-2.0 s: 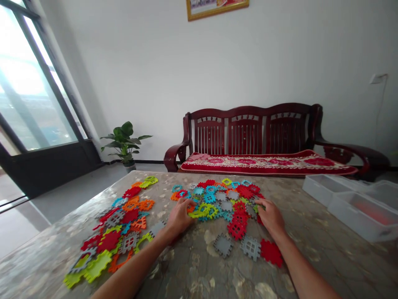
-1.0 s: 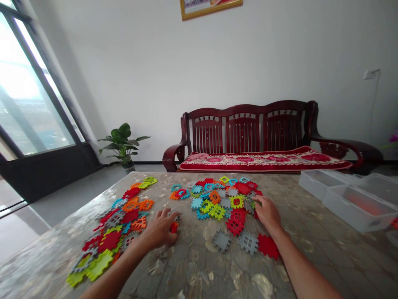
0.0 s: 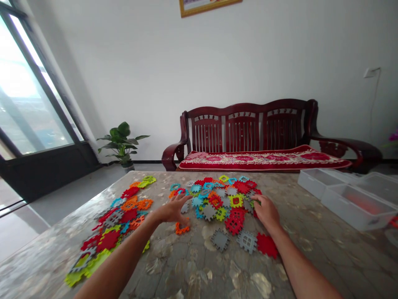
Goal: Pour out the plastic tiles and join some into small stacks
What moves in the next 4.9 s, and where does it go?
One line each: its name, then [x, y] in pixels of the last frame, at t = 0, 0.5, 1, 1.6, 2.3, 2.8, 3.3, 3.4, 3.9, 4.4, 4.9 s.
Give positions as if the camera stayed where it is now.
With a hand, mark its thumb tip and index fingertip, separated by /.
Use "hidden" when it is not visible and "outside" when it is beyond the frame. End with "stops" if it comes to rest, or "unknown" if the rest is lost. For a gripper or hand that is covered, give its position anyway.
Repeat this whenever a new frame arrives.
orange and grey tile pair: [182, 227] [184, 212] [193, 190] [215, 197] [215, 197] [215, 197] hidden hidden hidden hidden hidden
red square frame tile: [216, 201] [216, 201] [216, 201] [216, 201] [216, 201] [211, 205] [214, 228] [214, 228] [217, 230] [220, 232] [211, 191]
solid grey tile: [220, 240] [220, 240] [220, 240] [220, 240] [220, 240] [220, 240] [220, 240] [220, 240] [220, 240] [221, 228] [218, 193]
left hand: [188, 225]/[193, 196] [180, 220]/[188, 207] [200, 196]/[198, 194] [212, 214]/[206, 206] [211, 213]/[209, 211] [210, 209]/[214, 206] unknown
right hand: [257, 202]/[250, 198] [257, 202]/[250, 198] [257, 202]/[250, 199] [257, 202]/[250, 198] [258, 202]/[250, 198] [258, 203]/[250, 198] [258, 202]/[250, 198] [258, 202]/[251, 197] [256, 213]/[251, 199] unknown

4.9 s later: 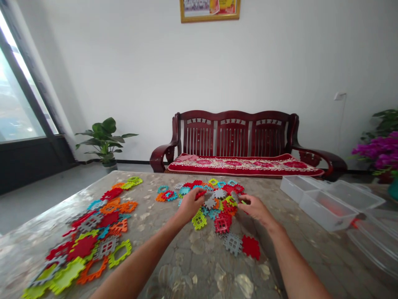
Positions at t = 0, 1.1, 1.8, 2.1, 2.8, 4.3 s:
heap of mixed plastic tiles: [92, 235] [92, 235] [108, 237] [139, 229] [172, 223] [159, 208]
solid lime green tile: [244, 201] [250, 219] stops
bunch of lime green and grey tiles: [61, 275] [61, 275] [80, 275] [124, 262] [176, 250] [178, 230]
left hand: [204, 200]/[207, 195] [164, 214]/[166, 203] [103, 212]/[104, 207] [133, 206]/[131, 201] [147, 199]/[144, 197] [168, 240]/[174, 219]
right hand: [239, 206]/[236, 199] [253, 199]/[251, 196] [253, 204]/[252, 201] [253, 205]/[250, 201] [246, 200]/[244, 195] [185, 240]/[175, 218]

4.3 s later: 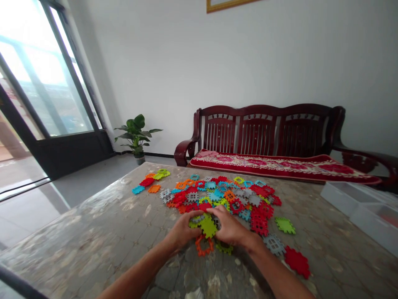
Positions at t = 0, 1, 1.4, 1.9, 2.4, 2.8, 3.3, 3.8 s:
bunch of lime green and grey tiles: [207, 225] [238, 201] stops
lime green lattice tiles: [225, 246] [224, 234] [225, 231] [224, 223] [215, 185] [214, 191] stops
orange square frame tile: [205, 245] [205, 245] [205, 245] [205, 245] [205, 245] [205, 245] [210, 216] [211, 220]
left hand: [199, 232]/[203, 213] [225, 248]/[226, 218] [230, 252]/[229, 217] [226, 233]/[226, 223] [219, 192]/[219, 179] [208, 249]/[213, 229] [211, 215]/[212, 199] unknown
right hand: [215, 236]/[204, 212] [278, 204]/[272, 194] [294, 212]/[289, 205] [294, 213]/[287, 206] stops

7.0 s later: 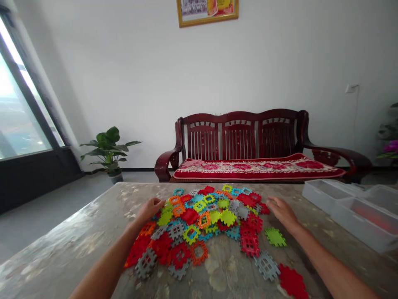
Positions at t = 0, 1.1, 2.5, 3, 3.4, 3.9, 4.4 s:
bunch of green, blue and red tiles: [228, 190] [228, 190] [225, 197] [228, 199] [229, 198] [228, 197] [212, 214]
left hand: [164, 201]/[160, 207] [212, 194]/[212, 194] [222, 207]/[220, 195] [225, 208]/[225, 190] [226, 208]/[226, 197] [222, 201]/[225, 198] [207, 265]/[206, 223]
right hand: [268, 201]/[266, 198] [249, 194]/[246, 198] [232, 207]/[225, 195] [233, 209]/[227, 194] [235, 211]/[231, 202] [235, 204]/[230, 199] [237, 212]/[234, 206]

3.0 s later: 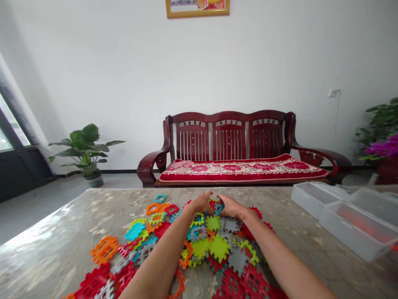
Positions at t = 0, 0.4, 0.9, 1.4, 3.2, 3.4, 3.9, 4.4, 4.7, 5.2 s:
solid blue tile: [134, 232] [134, 232] [134, 232] [134, 232] [144, 227] stops
bunch of green, blue and red tiles: [215, 205] [216, 204] [214, 204] [195, 226] hidden hidden hidden hidden hidden hidden
bunch of red and orange tiles: hidden hidden hidden hidden [150, 278] [150, 278] [153, 274] [157, 255] [148, 239] [186, 233]
left hand: [212, 216]/[213, 195] [212, 215]/[214, 203] [208, 209]/[212, 206] [185, 293]/[188, 238] [152, 232]/[154, 220] [174, 225]/[175, 212] outside/[159, 240] [149, 267]/[159, 242] [146, 253]/[152, 231] [193, 224]/[187, 201]
right hand: [220, 217]/[214, 200] [222, 219]/[219, 208] [222, 211]/[217, 207] [224, 222]/[220, 215] [270, 232]/[265, 225] stops

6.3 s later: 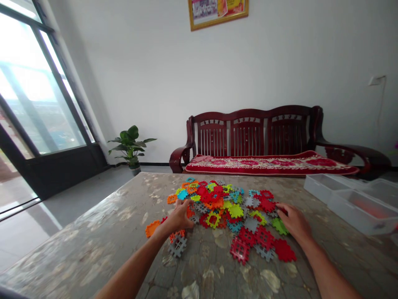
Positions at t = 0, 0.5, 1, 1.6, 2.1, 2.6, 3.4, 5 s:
grey lattice tile: [193, 218] [194, 205] [196, 202] [195, 193] [195, 192] hidden hidden hidden
bunch of grey, orange and red tiles: [177, 244] [177, 244] [177, 244] [177, 244] [177, 244] [179, 226] [187, 200] [197, 191]
left hand: [189, 224]/[193, 205] [196, 209]/[198, 210] [199, 205]/[196, 206] [196, 196]/[195, 197] [185, 225]/[188, 202] [177, 239]/[180, 221] [190, 204]/[185, 202] [197, 189]/[193, 184]

